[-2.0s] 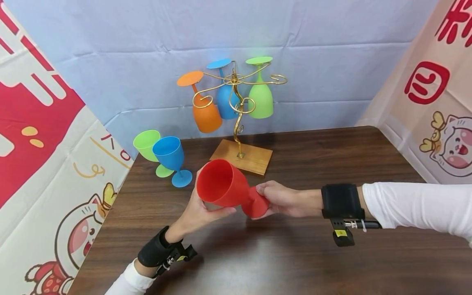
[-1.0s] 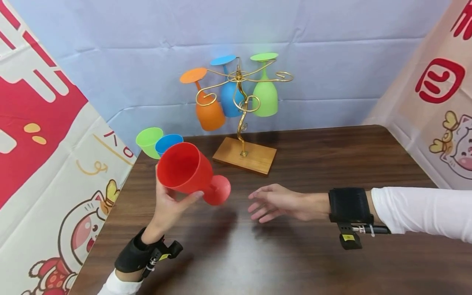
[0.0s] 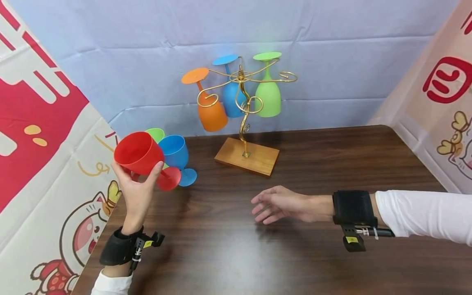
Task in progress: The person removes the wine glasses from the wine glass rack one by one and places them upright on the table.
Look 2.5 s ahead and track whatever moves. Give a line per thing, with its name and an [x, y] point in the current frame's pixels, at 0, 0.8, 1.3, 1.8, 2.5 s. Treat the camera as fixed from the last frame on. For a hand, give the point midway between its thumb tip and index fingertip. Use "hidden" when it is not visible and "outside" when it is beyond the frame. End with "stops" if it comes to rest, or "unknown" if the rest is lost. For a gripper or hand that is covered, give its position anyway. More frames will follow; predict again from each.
red plastic wine glass: [145, 158] [147, 165] stops
right hand: [261, 202] [265, 202] [271, 195] [308, 141] [269, 57]

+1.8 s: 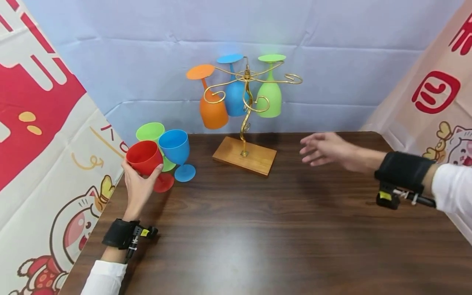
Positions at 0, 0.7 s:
right hand: [309, 143] [277, 59]

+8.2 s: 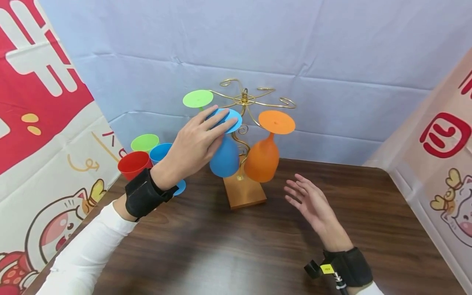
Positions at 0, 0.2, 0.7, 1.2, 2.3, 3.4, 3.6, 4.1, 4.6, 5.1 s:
blue plastic wine glass: [225, 151] [227, 150] [226, 150] [217, 154] [230, 146] [228, 153] [230, 154] [229, 156] [226, 160] [223, 164]
left hand: [236, 129] [241, 127] [243, 121] [233, 126] [246, 117] [246, 133] [245, 133] [241, 135] [237, 136] [230, 138]

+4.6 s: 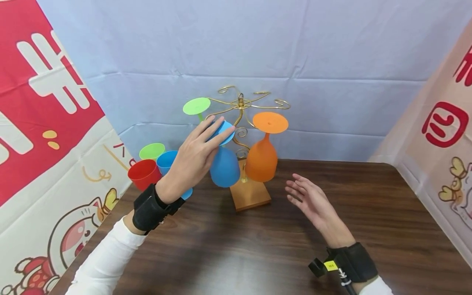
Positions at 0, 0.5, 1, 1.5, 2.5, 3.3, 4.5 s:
blue plastic wine glass: [224, 161] [222, 165] [217, 167] [213, 171] [205, 186] [211, 198] [237, 206]
left hand: [233, 138] [226, 140] [211, 137] [195, 139] [182, 159] [189, 178] [218, 195]

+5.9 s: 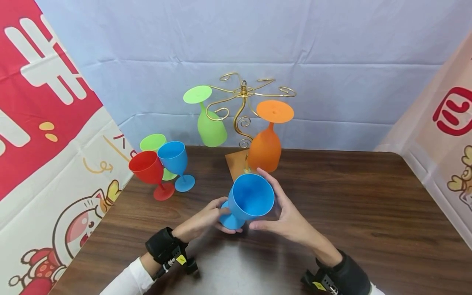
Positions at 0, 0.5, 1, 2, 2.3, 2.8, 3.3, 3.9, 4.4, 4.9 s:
blue plastic wine glass: [248, 201] [252, 200] [278, 181] [327, 170] [335, 169] [348, 167] [354, 167] stops
left hand: [241, 205] [243, 208] [240, 208] [235, 211] [234, 211] [217, 195] [201, 174] [195, 115] [208, 100] [209, 99]
right hand: [259, 194] [259, 195] [286, 175] [336, 162] [344, 161] [359, 160] [363, 159] stops

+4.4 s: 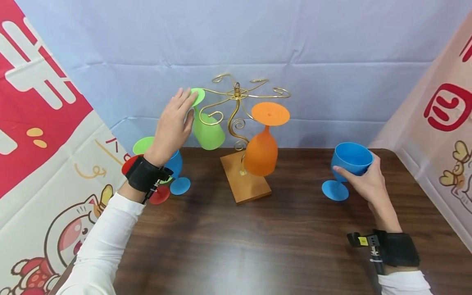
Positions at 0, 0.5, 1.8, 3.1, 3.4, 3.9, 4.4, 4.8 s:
left hand: [200, 102] [201, 101] [205, 97] [207, 93] [208, 92] [213, 90] [218, 93] [217, 100]

